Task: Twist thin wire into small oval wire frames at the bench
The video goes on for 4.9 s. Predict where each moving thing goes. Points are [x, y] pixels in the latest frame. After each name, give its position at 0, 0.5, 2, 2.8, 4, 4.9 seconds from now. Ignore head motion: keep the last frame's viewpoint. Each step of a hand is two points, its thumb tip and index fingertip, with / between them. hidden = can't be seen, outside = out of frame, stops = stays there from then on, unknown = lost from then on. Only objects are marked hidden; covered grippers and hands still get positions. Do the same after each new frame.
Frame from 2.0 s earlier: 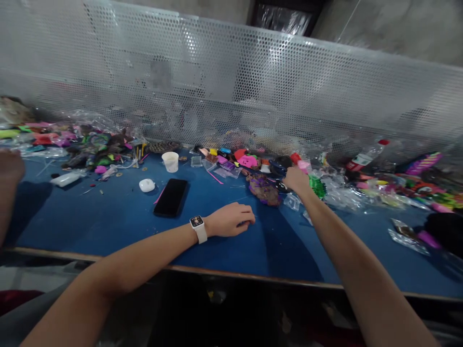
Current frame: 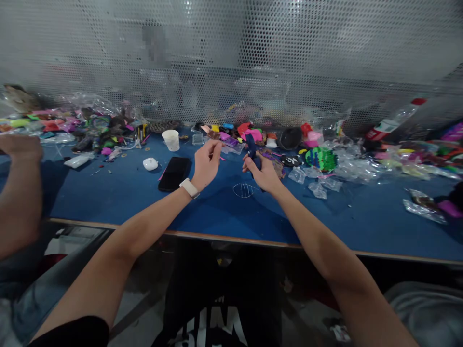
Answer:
dark blue cutting pliers: [253, 155] [243, 156] [241, 161] [240, 164] [242, 157] [247, 166]
thin wire strand: [230, 147] [235, 153] [226, 178] [225, 182] [230, 150] [232, 149]
left hand: [221, 141]/[224, 148] [233, 156]/[234, 154] [234, 153]/[236, 144] [238, 165]/[243, 151] [233, 151]/[231, 152] [227, 155]/[231, 152]
right hand: [243, 156]/[244, 162] [235, 161]/[238, 170] [233, 166]/[243, 176] [230, 170]/[240, 177] [238, 160]/[241, 176] [255, 146]/[239, 169]

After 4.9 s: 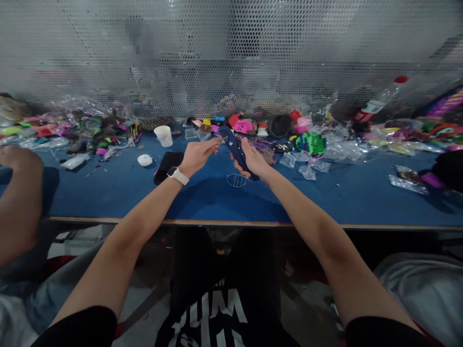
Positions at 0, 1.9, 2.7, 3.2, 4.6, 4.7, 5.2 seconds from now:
dark blue cutting pliers: [237, 153] [102, 180] [103, 187] stops
white earbud case: [145, 160] hidden [146, 160] [222, 137] [168, 197] [170, 196] [173, 192]
white earbud: hidden hidden hidden hidden [138, 200] [157, 193] hidden
left hand: [219, 145]/[222, 143] [227, 157]/[229, 159] [226, 162]/[226, 160] [206, 128]/[214, 135] [139, 176]/[145, 190] [154, 189]/[156, 194] [161, 200]/[168, 195]
right hand: [242, 133]/[230, 158] [108, 188]/[108, 167] [146, 166]/[143, 162] [217, 141]/[217, 116] [167, 205]/[157, 189] [167, 204]/[158, 187] [168, 202]/[163, 184]

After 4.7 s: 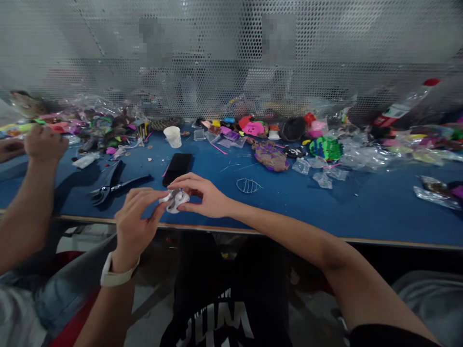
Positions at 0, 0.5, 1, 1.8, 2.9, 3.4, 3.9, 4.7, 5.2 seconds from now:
white earbud case: [178, 200] [181, 196] [181, 169] [160, 159] stops
thin wire strand: hidden hidden hidden hidden [239, 150] [236, 146] [236, 151] [236, 158] [253, 149]
left hand: [163, 193]/[165, 199] [170, 205]/[176, 200] [175, 165]/[173, 163] [230, 167]/[228, 167] [229, 156]/[231, 159] [229, 155]/[231, 157] unknown
right hand: [175, 209]/[166, 191] [177, 207]/[172, 188] [183, 176]/[183, 165] [241, 163]/[239, 164] [243, 152]/[242, 154] [238, 146]/[240, 148] unknown

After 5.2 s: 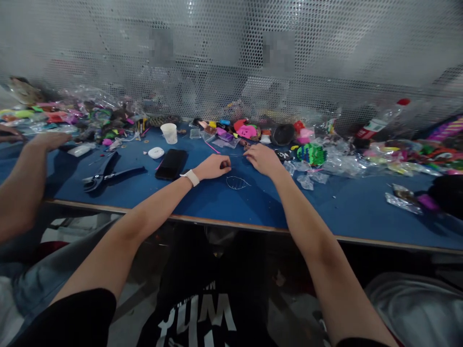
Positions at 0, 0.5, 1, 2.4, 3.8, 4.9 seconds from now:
oval wire frame: [237, 183] [233, 167] [230, 148] [232, 149] stops
thin wire strand: [245, 150] [245, 147] [234, 155] [236, 147] stops
left hand: [229, 169]/[229, 169] [228, 162]/[229, 162] [229, 150]/[226, 146] [232, 150]/[229, 152] [236, 160]/[233, 160] [234, 157]/[233, 161]
right hand: [246, 158]/[240, 159] [245, 145]/[242, 147] [232, 156]/[232, 157] [235, 148]/[238, 149] [231, 152]/[235, 152] [234, 148]/[234, 149]

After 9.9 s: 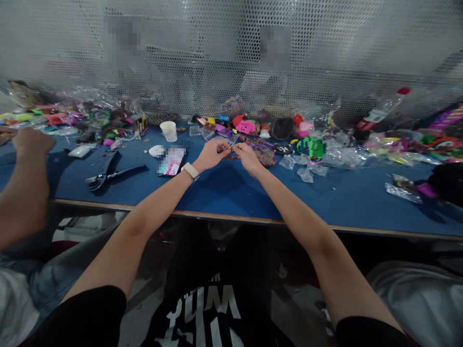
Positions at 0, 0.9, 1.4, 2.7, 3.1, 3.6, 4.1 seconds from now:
right hand: [229, 146]/[232, 152] [234, 139]/[233, 146] [233, 139]/[236, 143] [231, 146]/[233, 145] [227, 145]/[236, 141] [232, 152]/[238, 143] [231, 146]/[236, 145]

